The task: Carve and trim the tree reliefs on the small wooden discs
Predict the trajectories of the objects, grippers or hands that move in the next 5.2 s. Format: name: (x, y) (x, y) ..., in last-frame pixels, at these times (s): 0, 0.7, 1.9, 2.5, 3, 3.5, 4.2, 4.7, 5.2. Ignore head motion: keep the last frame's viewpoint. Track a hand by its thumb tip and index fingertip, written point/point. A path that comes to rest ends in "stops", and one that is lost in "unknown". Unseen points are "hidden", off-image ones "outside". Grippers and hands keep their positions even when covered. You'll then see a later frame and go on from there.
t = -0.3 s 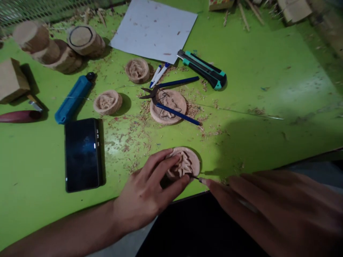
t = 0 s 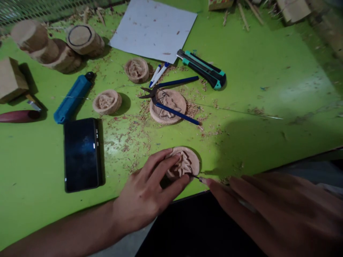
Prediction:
thin carving chisel: hidden (201, 179) (200, 179) (200, 178) (199, 178) (200, 178) (199, 178) (200, 169) (202, 180)
left hand: (175, 181)/(189, 176) (179, 180)/(182, 174) (160, 187)/(180, 179) (175, 192)/(182, 187) (176, 191)/(178, 185) (179, 184)/(179, 185) (178, 177)/(183, 156) (180, 185)/(179, 172) (179, 183)/(178, 175)

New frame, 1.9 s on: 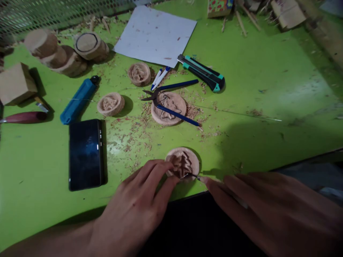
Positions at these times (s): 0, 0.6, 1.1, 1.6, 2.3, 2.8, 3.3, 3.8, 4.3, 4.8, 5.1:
thin carving chisel: (200, 178) (200, 178) (199, 178) (199, 178) (199, 178) (200, 169) (202, 180) (200, 179) (196, 180) (203, 172) (200, 170)
left hand: (161, 186)/(180, 178) (175, 190)/(182, 187) (176, 190)/(178, 185) (179, 183)/(180, 184) (178, 177)/(183, 156) (180, 184)/(180, 172) (179, 183)/(178, 175) (179, 184)/(178, 175) (178, 187)/(179, 178) (171, 180)/(178, 177) (170, 178)/(178, 176)
right hand: (219, 201)/(204, 182) (237, 200)/(214, 191) (237, 203)/(216, 197) (239, 199)/(208, 187) (237, 196)/(215, 192) (229, 186)/(218, 175) (232, 197)/(213, 186) (233, 199)/(211, 188) (229, 194)/(210, 191) (236, 183)/(213, 179) (233, 181)/(213, 179)

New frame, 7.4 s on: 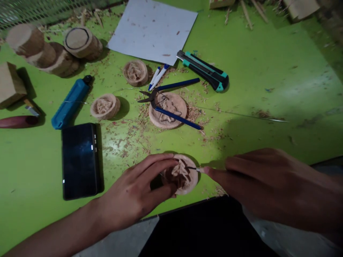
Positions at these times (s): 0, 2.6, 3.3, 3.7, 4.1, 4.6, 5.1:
thin carving chisel: (199, 169) (205, 184) stops
left hand: (171, 188)/(176, 183) (171, 191)/(189, 183) (174, 190)/(191, 184) (174, 191)/(189, 185) (170, 191)/(183, 186) stops
right hand: (227, 177)/(214, 179) (248, 215)/(216, 198) (252, 216)/(217, 198) (242, 227)/(216, 203) (250, 219)/(221, 205) (248, 216)/(228, 213) (252, 209)/(221, 200)

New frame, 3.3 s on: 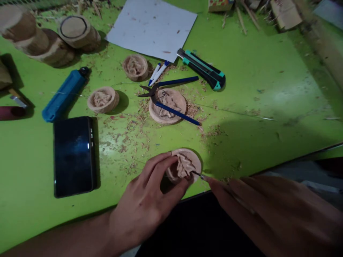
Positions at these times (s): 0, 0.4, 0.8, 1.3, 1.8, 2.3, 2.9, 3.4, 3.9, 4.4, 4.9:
left hand: (174, 183)/(190, 177) (173, 184)/(188, 178) (170, 184)/(183, 179) (169, 181)/(183, 176) (167, 185)/(182, 178) (163, 180)/(183, 177) (164, 181)/(183, 177) (165, 183)/(182, 178) (166, 181)/(181, 177) (164, 179)/(184, 177) (167, 183)/(189, 179)
right hand: (248, 201)/(216, 188) (239, 213)/(214, 194) (246, 206)/(219, 195) (244, 203)/(226, 201) (248, 196)/(219, 190) (243, 203)/(218, 192) (246, 211)/(218, 192) (239, 200)/(214, 189) (245, 206)/(216, 190) (239, 198)/(214, 189) (242, 199)/(216, 187)

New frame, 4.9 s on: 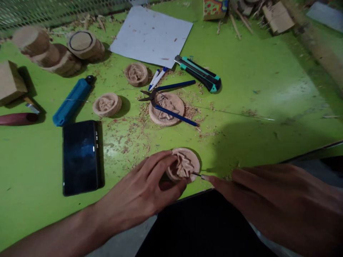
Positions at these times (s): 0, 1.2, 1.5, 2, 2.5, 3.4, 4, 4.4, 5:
thin carving chisel: (204, 177) (199, 176) (203, 175) (200, 176) (201, 170) (202, 162) (202, 160) stops
left hand: (167, 182)/(188, 178) (174, 182)/(187, 177) (170, 181)/(189, 176) (171, 181)/(189, 178) (174, 185)/(188, 180) (179, 177)/(182, 166) (178, 180)/(179, 173) (178, 179)/(179, 178) (180, 179)/(182, 165)
right hand: (238, 195)/(213, 185) (228, 208)/(213, 197) (245, 199)/(217, 186) (239, 193)/(213, 186) unknown

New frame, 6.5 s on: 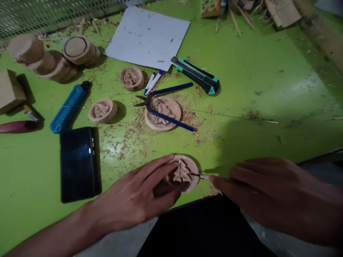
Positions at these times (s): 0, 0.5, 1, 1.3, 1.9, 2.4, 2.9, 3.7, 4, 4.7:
thin carving chisel: (203, 176) (201, 170) (199, 168) (199, 168) (199, 169) (199, 170) (202, 174) (202, 180) (200, 180) (199, 179)
left hand: (168, 191)/(178, 185) (169, 191)/(176, 186) (171, 193)/(174, 183) (170, 193)/(174, 186) (172, 190)/(179, 187) (169, 192)/(174, 189) (175, 189)/(180, 180) (171, 190)/(179, 183) (164, 187)/(176, 187) (163, 192)/(176, 188)
right hand: (234, 190)/(217, 184) (230, 182)/(216, 177) (226, 175)/(210, 175) (229, 178)/(211, 175) (235, 192)/(210, 182) (235, 181)/(211, 179) (237, 185)/(216, 182) (241, 206)/(215, 194) (241, 206)/(214, 193) (234, 199)/(215, 195)

